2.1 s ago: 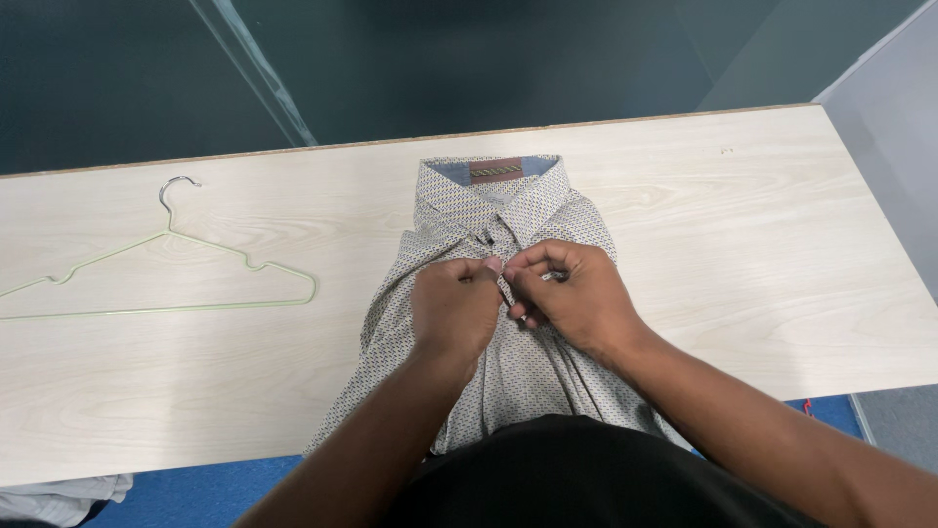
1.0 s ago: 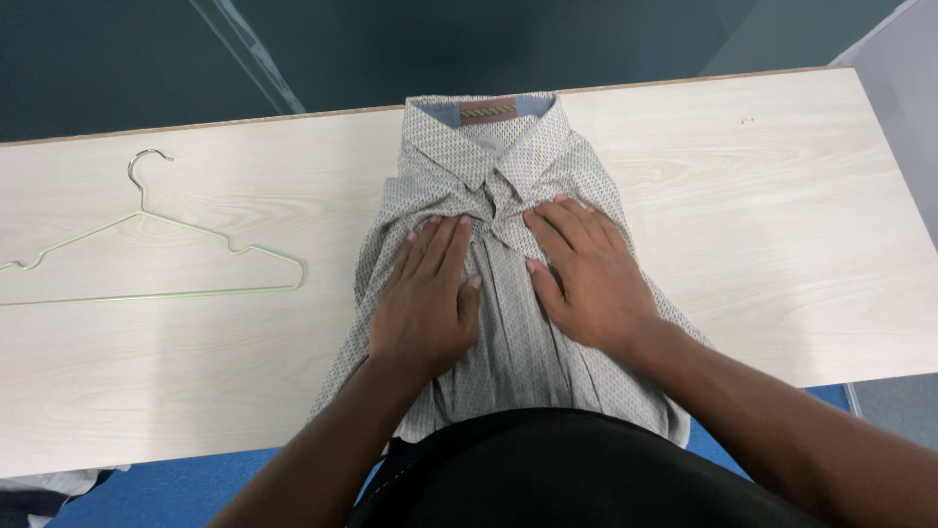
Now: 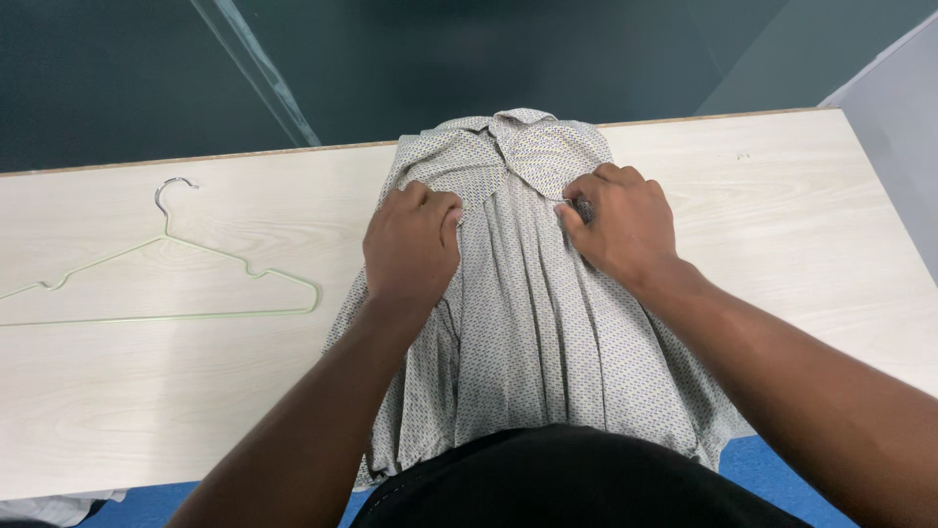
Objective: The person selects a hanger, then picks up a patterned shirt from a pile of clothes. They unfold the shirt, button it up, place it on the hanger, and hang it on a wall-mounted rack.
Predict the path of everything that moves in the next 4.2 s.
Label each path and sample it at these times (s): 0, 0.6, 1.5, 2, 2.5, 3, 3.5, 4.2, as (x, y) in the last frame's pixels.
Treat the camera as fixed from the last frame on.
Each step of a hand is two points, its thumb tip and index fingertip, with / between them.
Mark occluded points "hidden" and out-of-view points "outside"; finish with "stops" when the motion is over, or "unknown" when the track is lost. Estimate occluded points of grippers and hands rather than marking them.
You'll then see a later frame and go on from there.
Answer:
left hand: (455, 212)/(456, 210) (498, 218)/(501, 225) (507, 226)/(507, 229) (512, 214)/(513, 250) (503, 228)/(496, 239) (463, 308)/(453, 262) (457, 256)/(446, 231) (457, 266)/(450, 266)
right hand: (563, 215)/(574, 204) (527, 218)/(523, 222) (524, 228)/(520, 229) (517, 235)/(512, 230) (522, 234)/(516, 240) (557, 307)/(555, 255) (570, 267)/(570, 244) (569, 269)/(572, 273)

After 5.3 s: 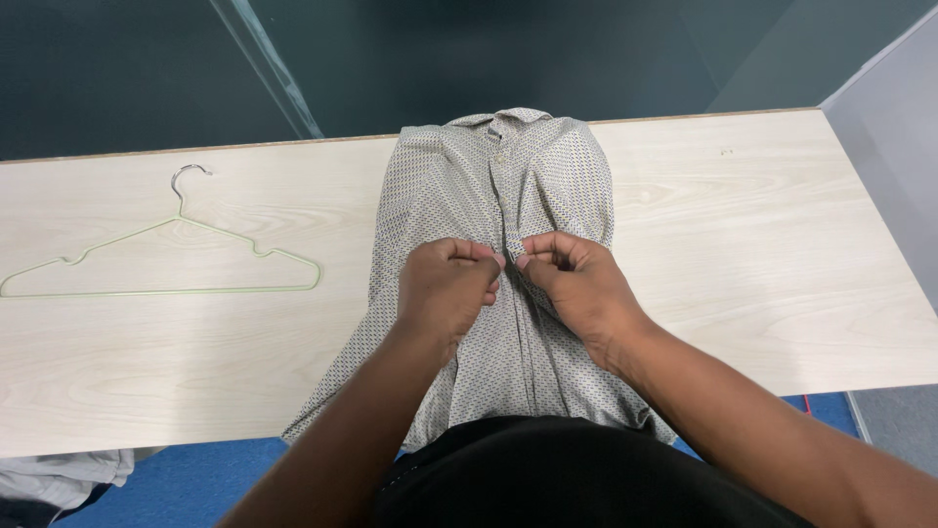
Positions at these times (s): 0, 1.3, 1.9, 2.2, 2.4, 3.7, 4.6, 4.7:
grey patterned button-up shirt: (501, 282) (500, 284) (499, 279) (498, 272) (496, 263) (500, 268) stops
left hand: (500, 263)/(495, 263) (492, 266)/(498, 265) (462, 283)/(457, 266) (454, 296)/(453, 261) (449, 251)/(454, 228) (451, 253)/(454, 262) (504, 285)/(497, 292) (500, 286)/(492, 294)
right hand: (520, 263)/(515, 255) (511, 267)/(506, 262) (540, 295)/(532, 271) (539, 308)/(533, 267) (535, 266)/(529, 230) (536, 255)/(536, 256) (534, 297)/(526, 279) (537, 315)/(550, 299)

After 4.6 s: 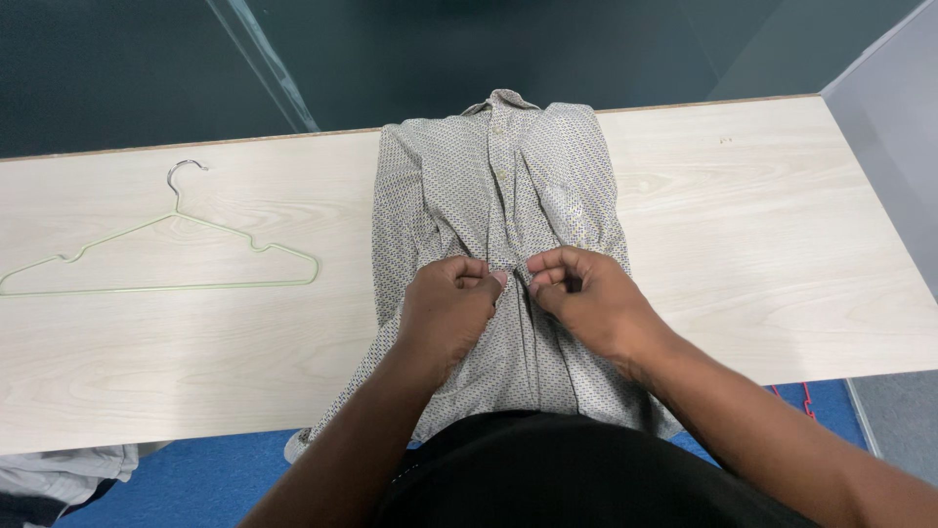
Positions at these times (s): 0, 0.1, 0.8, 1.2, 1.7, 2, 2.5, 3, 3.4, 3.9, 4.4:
left hand: (503, 277)/(497, 285) (499, 279)/(492, 287) (510, 297)/(503, 301) (514, 286)/(516, 295) (520, 291)/(520, 301) (521, 280)/(517, 314) (516, 289)/(517, 300) (492, 320)/(493, 288) (481, 245)/(487, 232) (451, 264)/(445, 258) (486, 269)/(488, 275)
right hand: (534, 290)/(526, 271) (537, 308)/(550, 291) (545, 293)/(543, 297) (540, 292)/(532, 287) (545, 294)/(529, 285) (534, 295)/(520, 288) (538, 289)/(530, 303) (568, 296)/(548, 288) (554, 245)/(538, 240) (559, 278)/(561, 258) (544, 287)/(537, 273)

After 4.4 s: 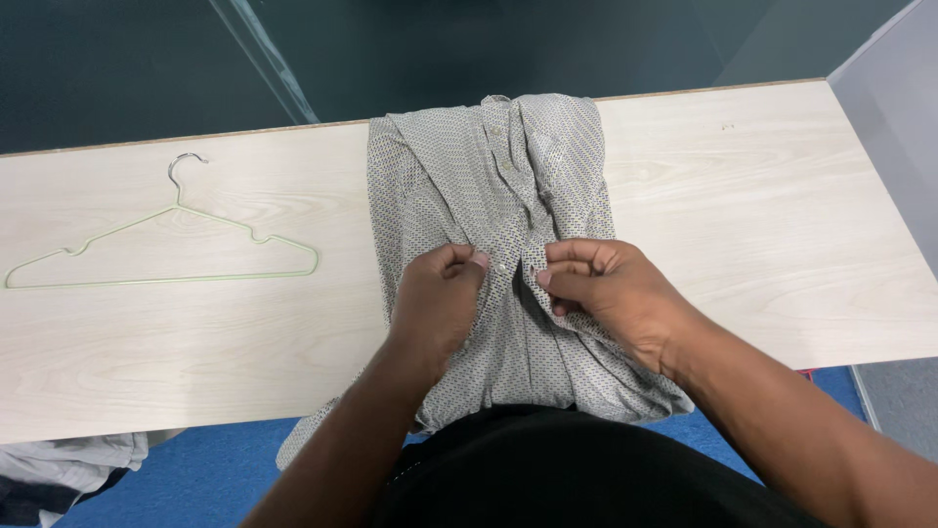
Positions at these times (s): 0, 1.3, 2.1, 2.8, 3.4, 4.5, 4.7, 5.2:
left hand: (484, 259)/(487, 266) (514, 298)/(511, 303) (517, 288)/(507, 291) (499, 307)/(496, 262) (486, 278)/(490, 251) (487, 282)/(482, 279) (502, 281)/(492, 285) (504, 278)/(505, 279)
right hand: (542, 277)/(535, 263) (537, 301)/(526, 296) (533, 288)/(526, 301) (551, 303)/(538, 264) (578, 262)/(584, 227) (543, 284)/(530, 280) (536, 289)/(526, 277) (534, 290)/(520, 279)

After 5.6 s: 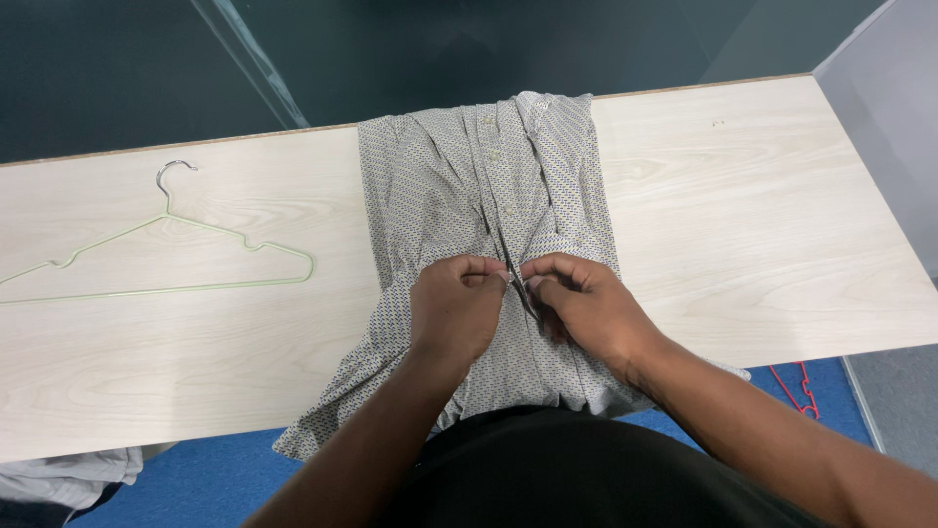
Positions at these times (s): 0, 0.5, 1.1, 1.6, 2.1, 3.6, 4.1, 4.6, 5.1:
left hand: (502, 274)/(502, 275) (508, 274)/(508, 279) (510, 276)/(502, 278) (493, 283)/(487, 258) (479, 299)/(476, 256) (489, 290)/(486, 288) (500, 284)/(498, 287) (504, 274)/(504, 279) (499, 273)/(501, 276)
right hand: (535, 286)/(518, 281) (520, 285)/(519, 288) (528, 280)/(522, 286) (556, 277)/(549, 271) (549, 281)/(542, 261) (549, 261)/(550, 262) (522, 284)/(515, 281) stops

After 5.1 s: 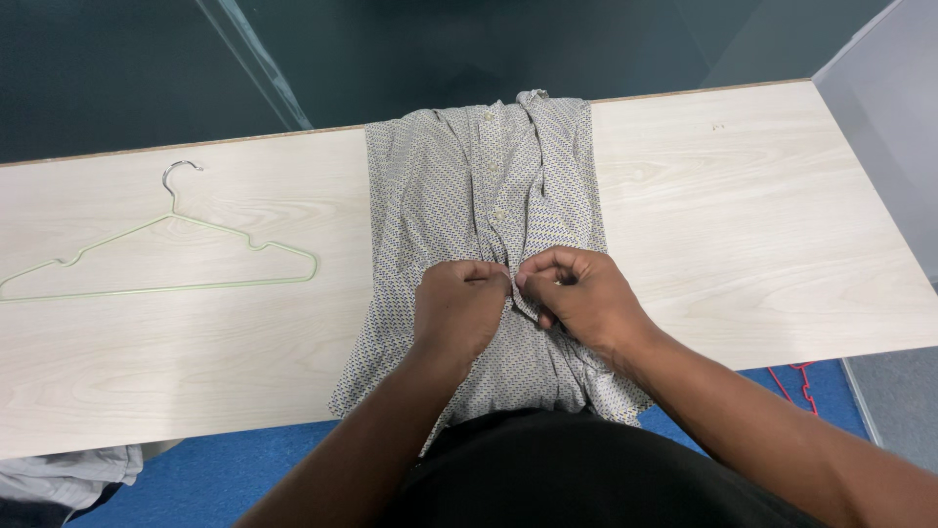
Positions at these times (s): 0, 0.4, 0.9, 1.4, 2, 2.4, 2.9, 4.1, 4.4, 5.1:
grey patterned button-up shirt: (491, 252) (491, 252) (490, 251) (493, 252) (493, 253) (494, 253) (494, 260) (488, 279) (483, 298) (473, 290)
left hand: (503, 275)/(505, 278) (509, 265)/(507, 278) (504, 272)/(499, 268) (506, 276)/(477, 255) (509, 270)/(493, 261) (506, 273)/(483, 253) (492, 281)/(483, 251) (487, 284)/(467, 232) (458, 334)/(462, 313) (463, 254)/(450, 205)
right hand: (523, 283)/(516, 285) (521, 282)/(518, 284) (525, 280)/(520, 272) (522, 282)/(516, 282) (516, 285)/(514, 286) (520, 286)/(513, 274) (536, 271)/(525, 273) (524, 275)/(521, 231) (542, 314)/(539, 294) (506, 264)/(506, 221)

